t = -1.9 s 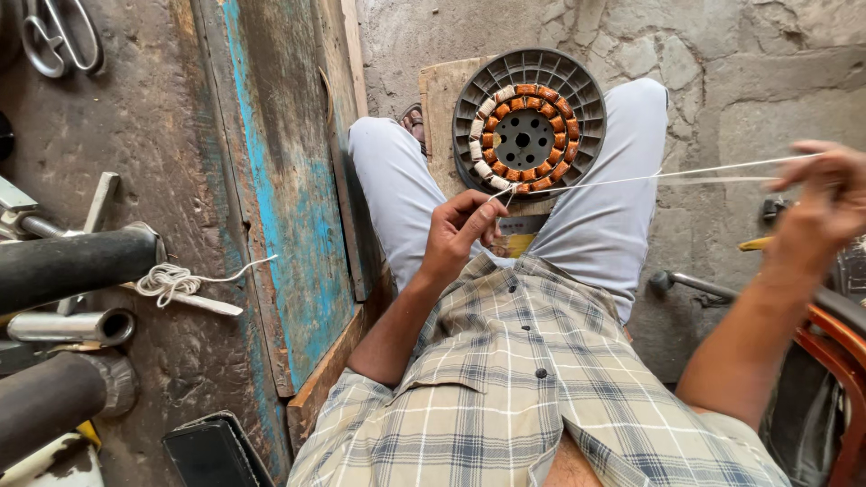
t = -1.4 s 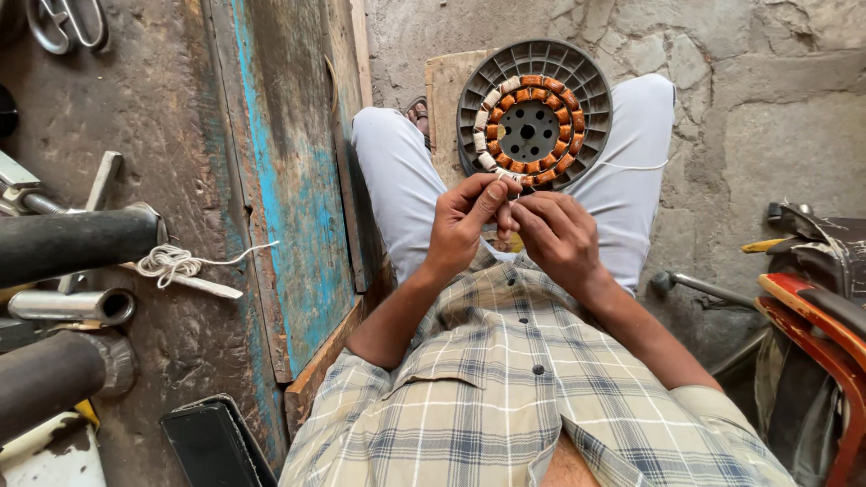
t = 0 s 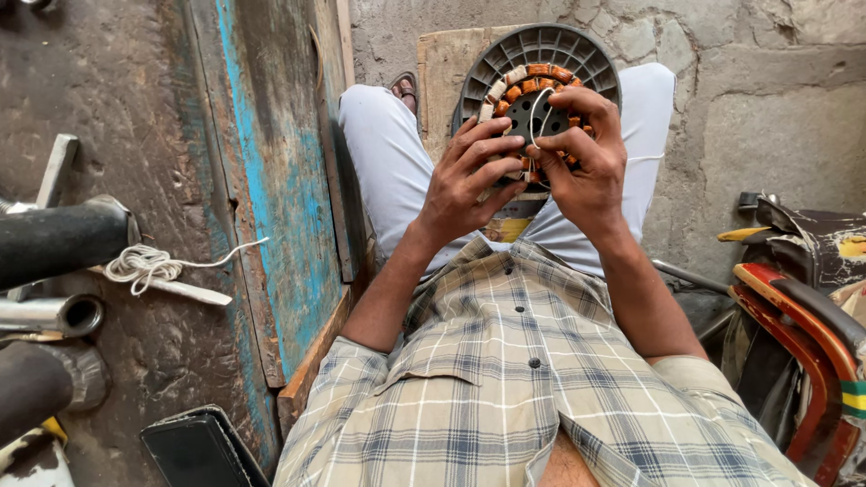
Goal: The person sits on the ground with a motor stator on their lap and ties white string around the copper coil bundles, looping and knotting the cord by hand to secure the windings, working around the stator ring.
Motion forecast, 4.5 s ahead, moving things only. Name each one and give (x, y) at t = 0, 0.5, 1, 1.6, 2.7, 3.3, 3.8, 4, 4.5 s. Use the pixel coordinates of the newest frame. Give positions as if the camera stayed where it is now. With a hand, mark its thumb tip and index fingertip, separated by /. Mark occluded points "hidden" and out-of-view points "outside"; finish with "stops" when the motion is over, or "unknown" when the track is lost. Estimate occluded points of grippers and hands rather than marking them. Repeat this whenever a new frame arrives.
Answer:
white string: (534, 122) (546, 120) (537, 117) (546, 114) (542, 207) (526, 194) (539, 208) (535, 196) (528, 195)
left hand: (525, 187)/(521, 167) (524, 187)/(516, 175) (518, 186)/(533, 179) (528, 188)/(527, 177) (527, 188)/(528, 173) (530, 191)/(520, 175) (532, 189)/(529, 169) stops
right hand: (529, 147)/(541, 143) (533, 147)/(551, 142) (526, 147)/(539, 141) (530, 145)/(544, 136) (537, 220)/(544, 194) (533, 242)/(525, 257) (558, 216)/(540, 240) (562, 235)/(543, 257) (544, 243)/(533, 258)

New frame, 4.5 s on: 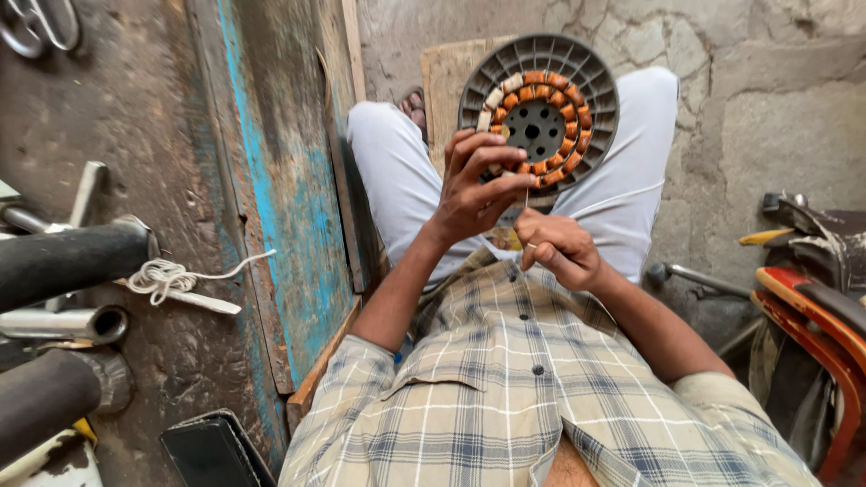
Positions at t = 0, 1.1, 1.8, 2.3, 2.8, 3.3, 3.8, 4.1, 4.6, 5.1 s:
white string: (528, 203) (556, 258) (539, 179) (516, 179) (515, 200) (522, 188) (524, 192) (503, 161) (493, 151) (503, 166)
left hand: (529, 195)/(530, 180) (544, 271)/(559, 255) (441, 173)/(444, 183) (411, 172)/(425, 176) (481, 202)/(481, 203) (510, 226)/(514, 209) (518, 220)/(521, 197) (406, 158)/(386, 135) (370, 134)/(369, 125) (400, 157)/(416, 164)
right hand: (543, 250)/(536, 265) (588, 272)/(585, 269) (642, 188)/(644, 179) (612, 194)/(617, 185) (559, 210)/(560, 197) (540, 221)/(545, 209) (550, 213)/(555, 201) (596, 186)/(603, 176) (606, 178)/(612, 169) (593, 185)/(599, 176)

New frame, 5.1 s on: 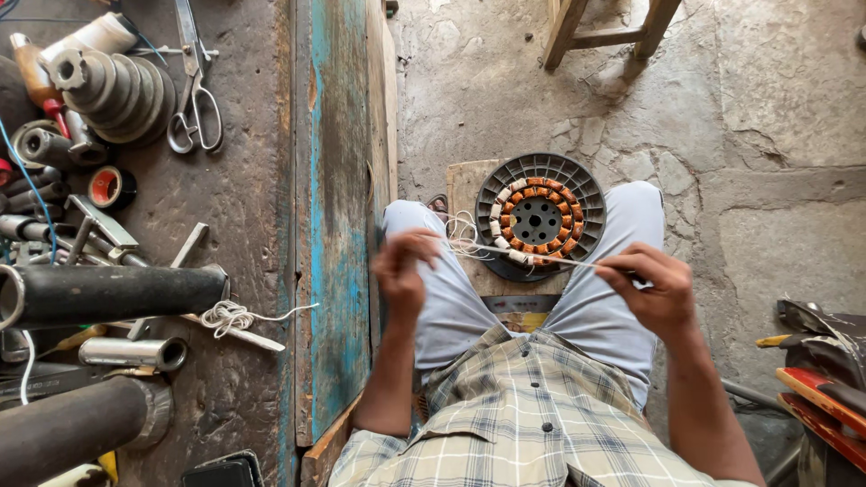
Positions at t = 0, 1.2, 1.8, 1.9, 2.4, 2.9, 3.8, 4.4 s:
white string: (514, 253) (556, 295) (465, 238) (543, 296) (540, 291) (546, 292) (466, 234) (465, 235)
left hand: (427, 242)/(440, 248) (518, 336)/(527, 334) (540, 310)/(558, 307) (531, 298)/(542, 288) (534, 295)/(531, 284) (529, 300)/(532, 299) (538, 289)/(520, 280) (525, 278)/(518, 277)
right hand: (593, 271)/(598, 264) (618, 254)/(622, 242) (611, 270)/(616, 256) (573, 291)/(579, 269) (551, 295)/(550, 282) (566, 290)/(571, 280) (583, 268)/(594, 272) (574, 263)/(581, 265)

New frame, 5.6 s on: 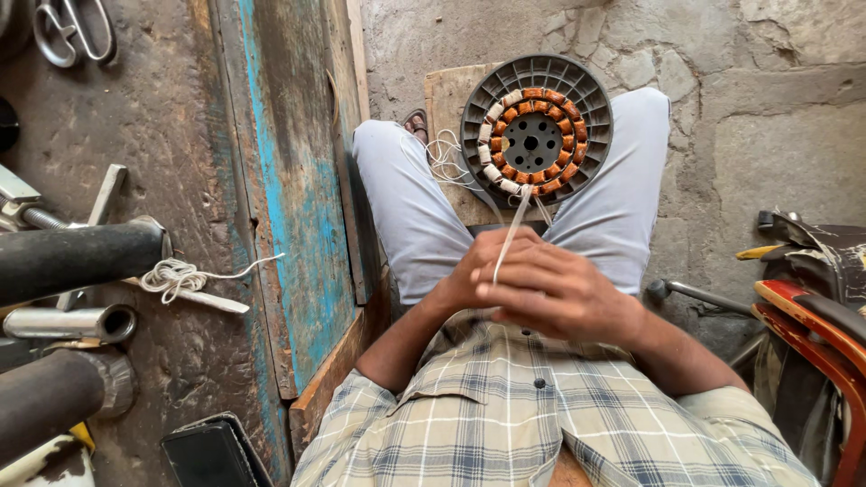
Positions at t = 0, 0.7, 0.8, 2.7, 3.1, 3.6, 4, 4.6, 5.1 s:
white string: (511, 233) (517, 207) (519, 206) (533, 211) (642, 186) (611, 179) (507, 184) (542, 143) (527, 143)
left hand: (542, 271)/(544, 256) (504, 244)/(520, 242) (509, 247)/(524, 245) (530, 258)/(539, 257) (527, 254)/(535, 253) (509, 239)/(525, 235) (490, 203)/(518, 203) (492, 163)/(499, 149) (518, 207)/(514, 183)
right hand: (496, 318)/(480, 288) (732, 159)/(789, 136) (620, 192)/(650, 151) (591, 207)/(589, 195) (759, 146)/(817, 109) (706, 162)/(707, 157) (525, 226)/(512, 213) (533, 218)/(538, 214) (528, 177)/(536, 174)

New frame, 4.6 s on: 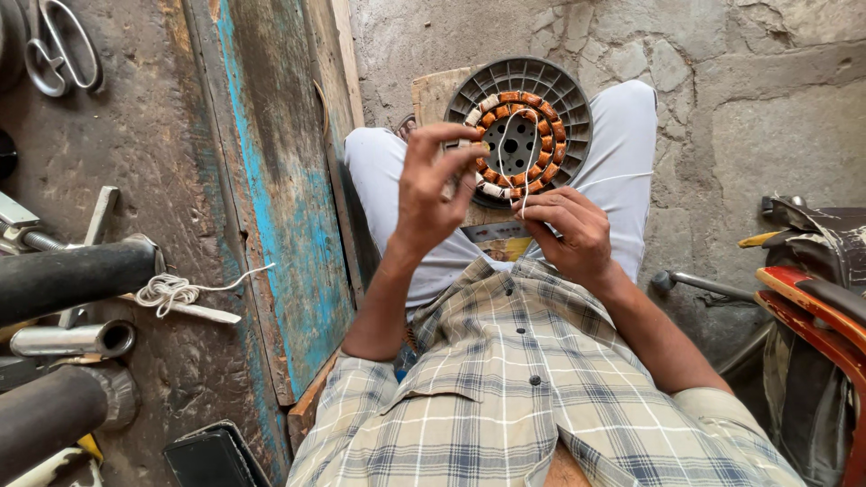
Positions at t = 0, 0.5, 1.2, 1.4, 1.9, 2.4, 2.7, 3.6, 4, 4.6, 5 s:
white string: (525, 142) (510, 143) (527, 141) (541, 178) (574, 190) (518, 222) (518, 221) (553, 220) (513, 251) (517, 225) (491, 187)
left hand: (476, 165)/(482, 151) (505, 207)/(499, 183) (514, 207)/(515, 191) (515, 207)/(514, 191) (512, 204)/(512, 186) (514, 204)/(511, 187) (511, 205)/(510, 190) (509, 207)/(489, 180) (526, 238)/(525, 222) (516, 255)/(502, 208) (379, 180)/(390, 181)
right hand: (520, 217)/(524, 213) (513, 177)/(520, 173) (558, 185)/(595, 133) (614, 233)/(621, 214) (589, 195)/(625, 143) (534, 236)/(525, 250) (536, 237)/(526, 258) (520, 242)/(511, 260) (507, 280)/(523, 268) (562, 237)/(557, 232) (585, 208)/(583, 197)

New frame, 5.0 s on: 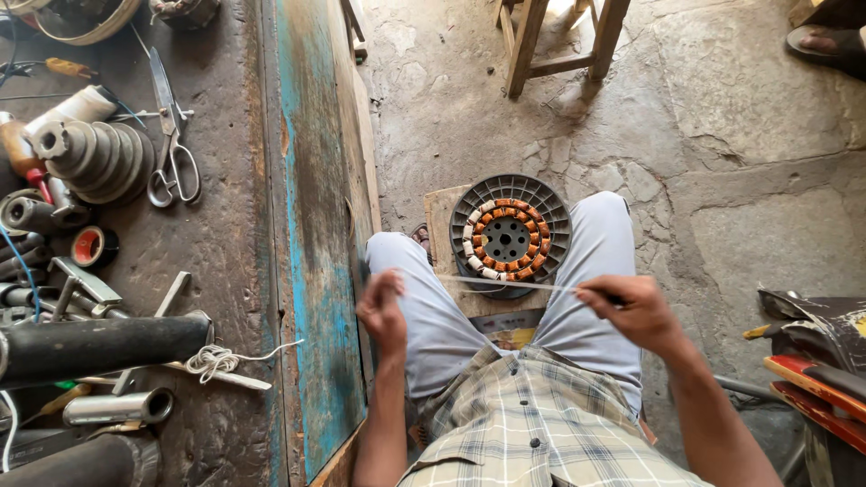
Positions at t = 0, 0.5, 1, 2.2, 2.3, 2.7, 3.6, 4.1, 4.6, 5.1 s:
white string: (494, 281) (499, 290) (504, 297) (492, 284) (473, 271) (436, 262) (494, 287) (474, 284) (440, 277) (438, 276)
left hand: (395, 277)/(405, 278) (441, 294)/(454, 303) (477, 304)/(482, 301) (444, 289)/(451, 292) (376, 268)/(387, 267) (498, 311)/(498, 297) (433, 292)/(442, 285) (515, 325)/(518, 316) (545, 331)/(546, 318) (558, 351)/(559, 341)
right hand: (579, 298)/(576, 289) (559, 296)/(557, 286) (535, 301)/(534, 290) (545, 291)/(551, 282) (568, 278)/(573, 268) (529, 307)/(531, 297) (586, 288)/(588, 277) (559, 309)/(528, 287) (664, 256)/(629, 253) (677, 269)/(654, 266)

